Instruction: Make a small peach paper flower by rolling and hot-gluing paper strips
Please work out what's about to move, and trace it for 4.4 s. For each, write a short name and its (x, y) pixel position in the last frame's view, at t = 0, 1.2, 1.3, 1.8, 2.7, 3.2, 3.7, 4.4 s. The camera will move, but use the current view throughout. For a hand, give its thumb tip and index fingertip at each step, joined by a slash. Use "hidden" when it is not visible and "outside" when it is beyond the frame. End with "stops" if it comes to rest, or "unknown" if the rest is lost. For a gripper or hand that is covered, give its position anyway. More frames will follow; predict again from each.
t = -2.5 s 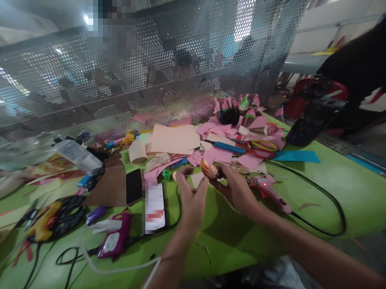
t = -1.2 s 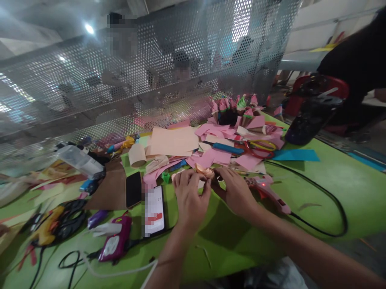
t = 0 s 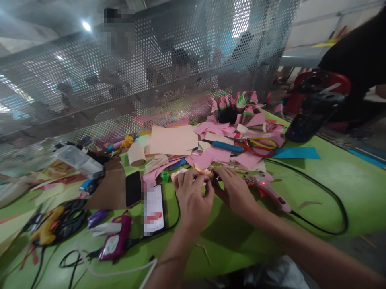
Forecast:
left hand: (206, 181)/(210, 181) (209, 181)/(212, 183) (209, 181)/(212, 183) (210, 179)/(211, 181) (205, 178)/(202, 184) (207, 179)/(202, 185) (205, 179)/(200, 185) (197, 174)/(193, 177)

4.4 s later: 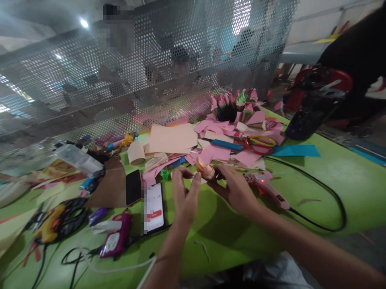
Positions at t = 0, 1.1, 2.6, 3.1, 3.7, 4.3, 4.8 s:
left hand: (196, 172)/(192, 176) (216, 183)/(209, 169) (216, 186)/(210, 176) (214, 185)/(209, 176) (218, 185)/(211, 174) (212, 188)/(210, 175) (214, 187)/(211, 174)
right hand: (212, 180)/(210, 175) (216, 177)/(212, 177) (215, 181)/(215, 184) (215, 180)/(213, 183) (215, 181)/(212, 182) (213, 182)/(213, 183) (213, 182)/(213, 185)

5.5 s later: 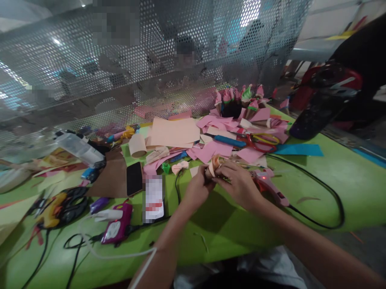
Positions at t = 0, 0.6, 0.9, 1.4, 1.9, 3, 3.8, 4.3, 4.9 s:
left hand: (214, 182)/(212, 170) (218, 180)/(212, 170) (218, 180)/(211, 170) (214, 175)/(205, 167) (218, 176)/(210, 166) stops
right hand: (214, 176)/(215, 180) (214, 175)/(216, 177) (215, 175)/(215, 175) (225, 168)/(223, 169) (221, 172)/(217, 172) (223, 172)/(221, 174) (221, 173)/(216, 173) (221, 172)/(218, 175) (222, 173)/(219, 175)

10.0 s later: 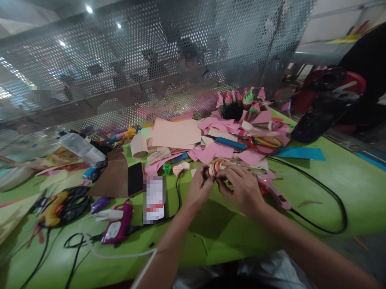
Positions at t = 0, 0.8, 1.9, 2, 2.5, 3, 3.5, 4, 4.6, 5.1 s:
peach rolled paper flower: (217, 168) (216, 168) (215, 169) (215, 169) (216, 170) (215, 169) (210, 168) (206, 170) (209, 169) (205, 170)
left hand: (212, 176)/(212, 170) (211, 172)/(214, 172) (210, 177)/(212, 171) (210, 177)/(212, 171) (210, 179)/(213, 171) (210, 179)/(213, 170) (208, 176)/(211, 166) (204, 171)/(207, 165) (209, 170)/(211, 166) (201, 167)/(205, 166)

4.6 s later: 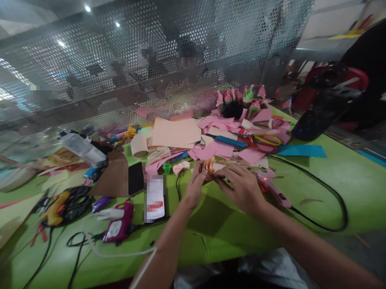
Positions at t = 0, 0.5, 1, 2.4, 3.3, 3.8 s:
left hand: (208, 169)/(211, 165) (201, 166)/(205, 165) (211, 175)/(209, 164) (207, 176)/(206, 164) (208, 175)/(203, 160) (209, 176)/(204, 160)
right hand: (217, 177)/(214, 178) (219, 176)/(215, 177) (218, 177)/(216, 179) (209, 185)/(212, 176) (215, 184)/(215, 181) (215, 186)/(216, 182)

